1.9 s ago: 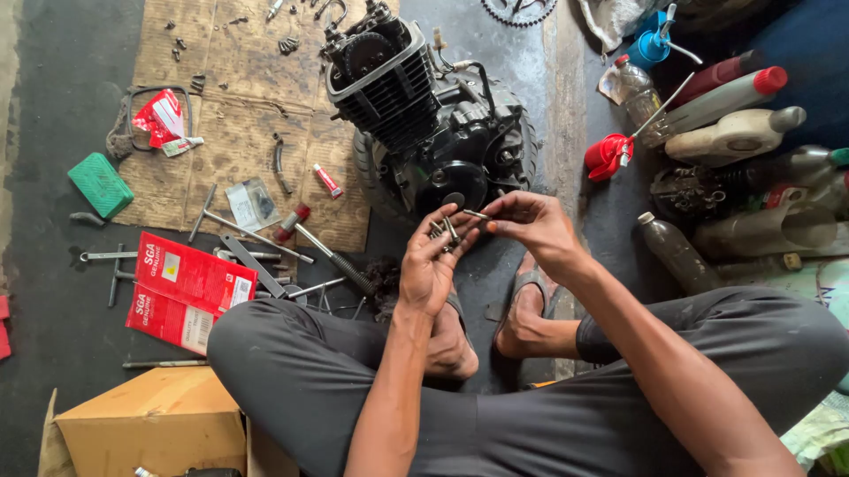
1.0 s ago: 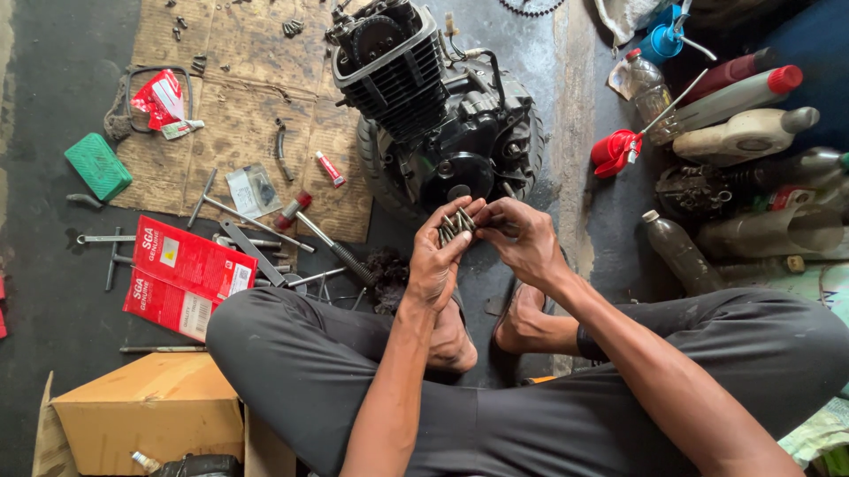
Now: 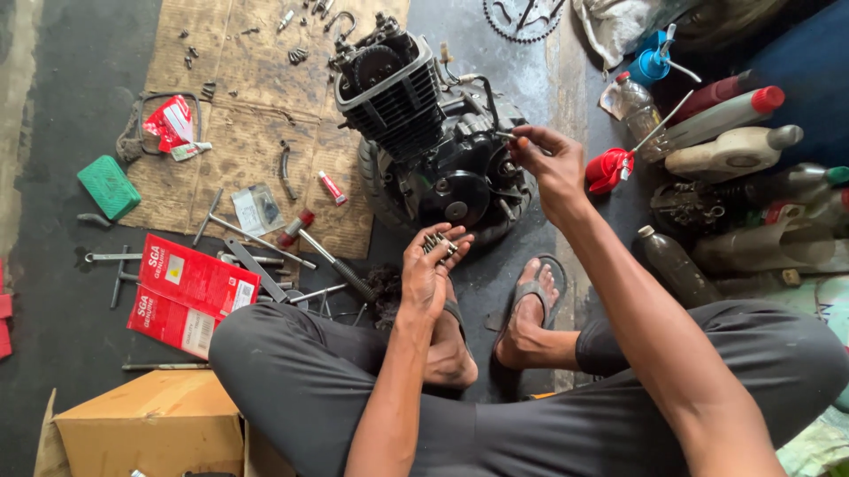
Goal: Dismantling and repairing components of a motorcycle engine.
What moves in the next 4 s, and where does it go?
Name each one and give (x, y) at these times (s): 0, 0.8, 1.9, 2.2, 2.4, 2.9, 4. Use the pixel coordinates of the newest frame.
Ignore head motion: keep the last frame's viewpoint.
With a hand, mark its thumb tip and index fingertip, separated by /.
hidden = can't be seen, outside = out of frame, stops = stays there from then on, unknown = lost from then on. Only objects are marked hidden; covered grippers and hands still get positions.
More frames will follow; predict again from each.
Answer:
handful of metal bolts: (439, 245) (444, 249) (441, 248) (441, 247) (439, 242) (431, 244) (421, 242)
left hand: (447, 241)/(450, 226) (451, 237)/(456, 229) (442, 234)/(450, 225) (447, 241)/(449, 224) (449, 243)/(449, 224) (430, 231)/(437, 225) (404, 226)/(425, 215)
right hand: (519, 138)/(514, 132) (503, 141)/(511, 134) (488, 153)/(486, 149) (478, 147)/(478, 143) (485, 149)/(480, 147) (453, 225)/(453, 219) (449, 174)/(445, 168)

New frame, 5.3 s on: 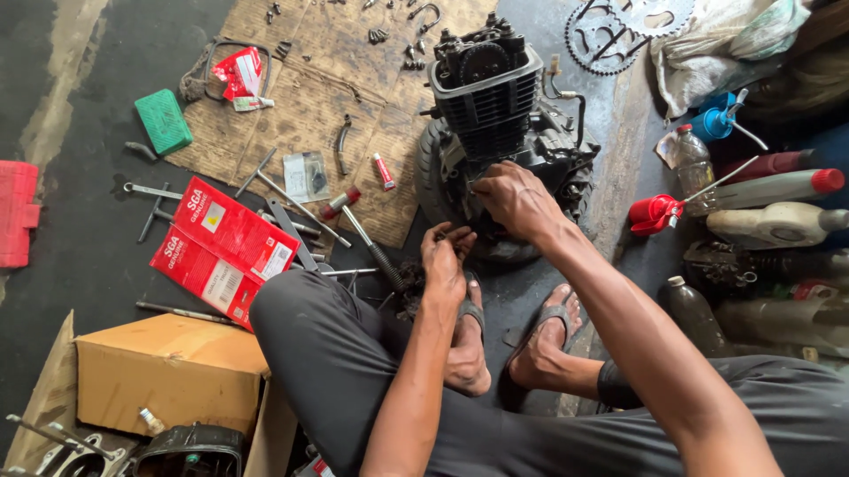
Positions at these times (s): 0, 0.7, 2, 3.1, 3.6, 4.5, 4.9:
handful of metal bolts: (451, 241) (462, 239) hidden (472, 237) (466, 232) (451, 226) (450, 228)
left hand: (452, 237)/(449, 222) (471, 231)/(474, 229) (450, 222)/(455, 231) (468, 222)/(473, 225) (456, 218)/(469, 220) (447, 219)/(457, 219) (445, 221)/(455, 221)
right hand: (482, 198)/(474, 186) (491, 189)/(498, 180) (545, 271)/(549, 267) (513, 272)/(517, 270) (477, 230)/(483, 226) (479, 220)/(483, 221) (476, 222)/(479, 218)

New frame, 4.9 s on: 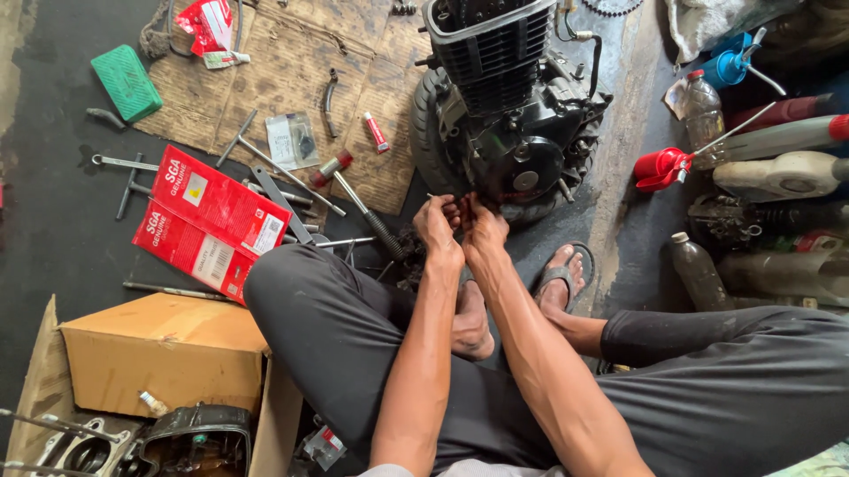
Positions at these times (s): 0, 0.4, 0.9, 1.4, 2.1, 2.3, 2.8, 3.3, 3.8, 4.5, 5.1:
handful of metal bolts: (446, 205) (445, 204) (436, 211) (451, 259) (440, 254) (446, 253) hidden hidden hidden (439, 262) (415, 261)
left hand: (440, 198)/(451, 197) (439, 197)/(450, 197) (438, 206)/(446, 206) (461, 263)/(469, 264) (450, 249)/(445, 245) (462, 244)/(461, 246) (442, 256)/(443, 246) (442, 258)/(440, 246) (447, 264)/(445, 251) (441, 255)/(442, 249) (419, 250)/(418, 244)
right hand: (473, 198)/(476, 193) (472, 188)/(472, 186) (471, 189)/(472, 189) (482, 203)/(483, 197) (456, 242)/(448, 242) (468, 242)/(461, 238) (484, 165)/(482, 162) (495, 172)/(499, 175) (491, 173)/(497, 179) (455, 221)/(455, 219) (517, 180)/(508, 178)

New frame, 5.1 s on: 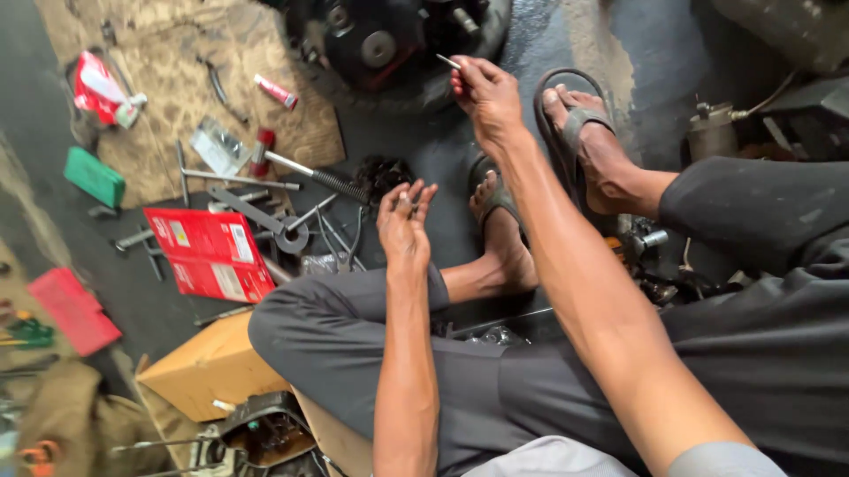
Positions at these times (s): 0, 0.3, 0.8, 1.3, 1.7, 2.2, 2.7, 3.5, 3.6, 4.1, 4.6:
steel bolt: (448, 62) (435, 56) (439, 63) (428, 65) (424, 61) hidden hidden hidden hidden hidden hidden
left hand: (406, 193)/(406, 186) (417, 203)/(415, 188) (422, 204)/(418, 188) (418, 204)/(411, 192) (416, 198)/(418, 190) (394, 206)/(391, 203) (392, 193)/(407, 193) (397, 197)/(407, 197) (402, 197)/(410, 198) (365, 121)/(368, 118) (357, 116)/(357, 109)
right hand: (457, 61)/(448, 64) (447, 52)/(440, 52) (450, 60)/(443, 60) (436, 65)/(435, 65) (430, 59)/(429, 73) (409, 206)/(399, 202) (441, 18)/(431, 14) (428, 7)/outside (427, 9)/(436, 2) (432, 6)/outside (431, 15)/(434, 8)

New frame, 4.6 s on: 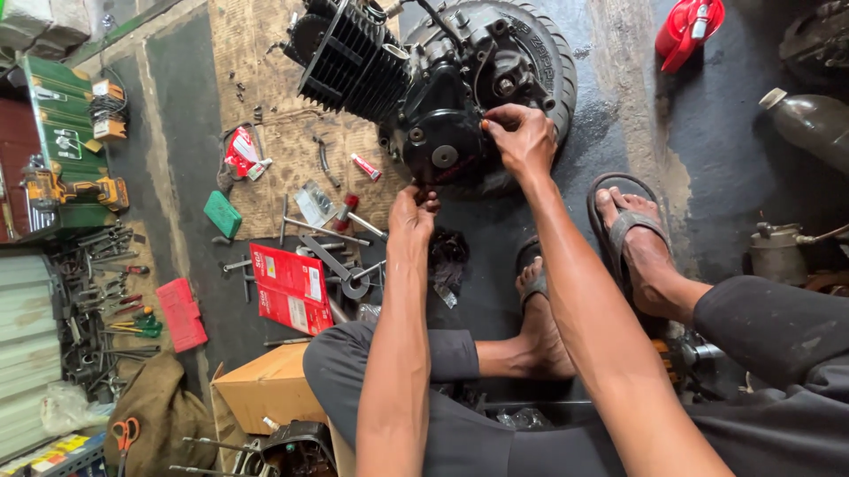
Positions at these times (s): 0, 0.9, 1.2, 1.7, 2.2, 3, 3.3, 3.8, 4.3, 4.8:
steel bolt: (480, 123) (483, 125) (476, 126) (456, 149) (454, 159) (442, 164) (450, 165) (489, 141) (488, 139) (490, 146)
steel bolt: hidden (435, 174) (457, 165) (444, 157) (444, 162) (431, 169) (431, 165) (416, 214) (420, 205) (425, 195)
left hand: (419, 187)/(420, 182) (438, 187)/(445, 188) (456, 180)/(455, 177) (449, 172)/(452, 165) (451, 175)/(455, 170) (435, 179)/(437, 176) (437, 178)/(439, 175) (420, 220)/(421, 220) (428, 203)/(431, 201) (429, 197)/(434, 194)
right hand: (486, 120)/(490, 114) (493, 127)/(490, 119) (479, 125)/(481, 117) (472, 160)/(468, 152) (463, 170)/(462, 165) (457, 180)/(452, 170) (465, 160)/(459, 151) (499, 134)/(496, 136) (498, 138)/(496, 136) (495, 144)/(493, 143)

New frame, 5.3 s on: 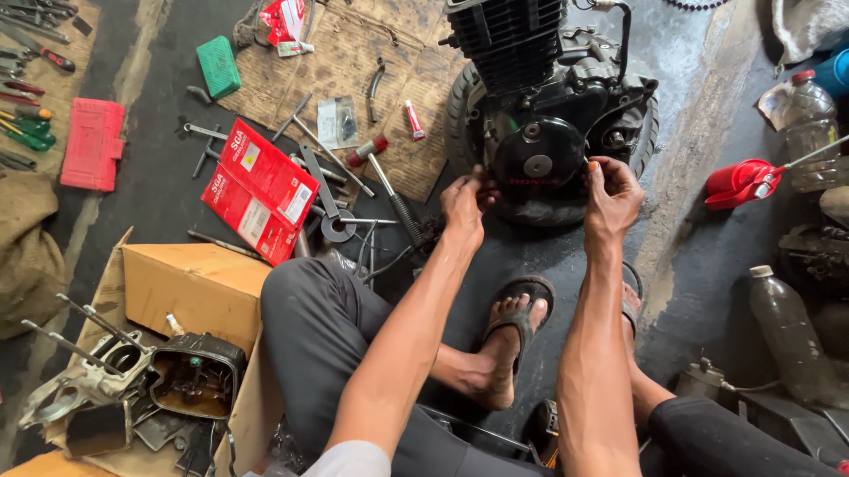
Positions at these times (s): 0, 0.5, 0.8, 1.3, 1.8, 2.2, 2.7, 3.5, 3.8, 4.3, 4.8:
steel bolt: (586, 160) (581, 161) (575, 158) (577, 157) (571, 167) (565, 175) (558, 186) (534, 200) (532, 200) (539, 202) (545, 195)
steel bolt: hidden hidden hidden hidden hidden hidden (483, 177) (525, 202) (524, 201) (468, 196) (475, 190)
left hand: (474, 167)/(485, 178) (484, 169)/(491, 172) (475, 167)/(480, 172) (477, 175)/(489, 176) (494, 196)/(495, 191) (459, 165)/(470, 173) (484, 181)/(487, 189) (524, 224)/(531, 220) (524, 223)/(532, 219) (467, 199)/(473, 211) (471, 195)/(474, 209)
right hand: (593, 161)/(590, 158) (586, 164)/(586, 156) (584, 164)/(583, 158) (582, 157)/(591, 161) (546, 182)/(550, 178) (547, 181)/(549, 181) (562, 198)/(564, 193) (546, 230)/(547, 216) (544, 228)/(543, 215) (553, 213)/(549, 201) (555, 204)/(553, 197)

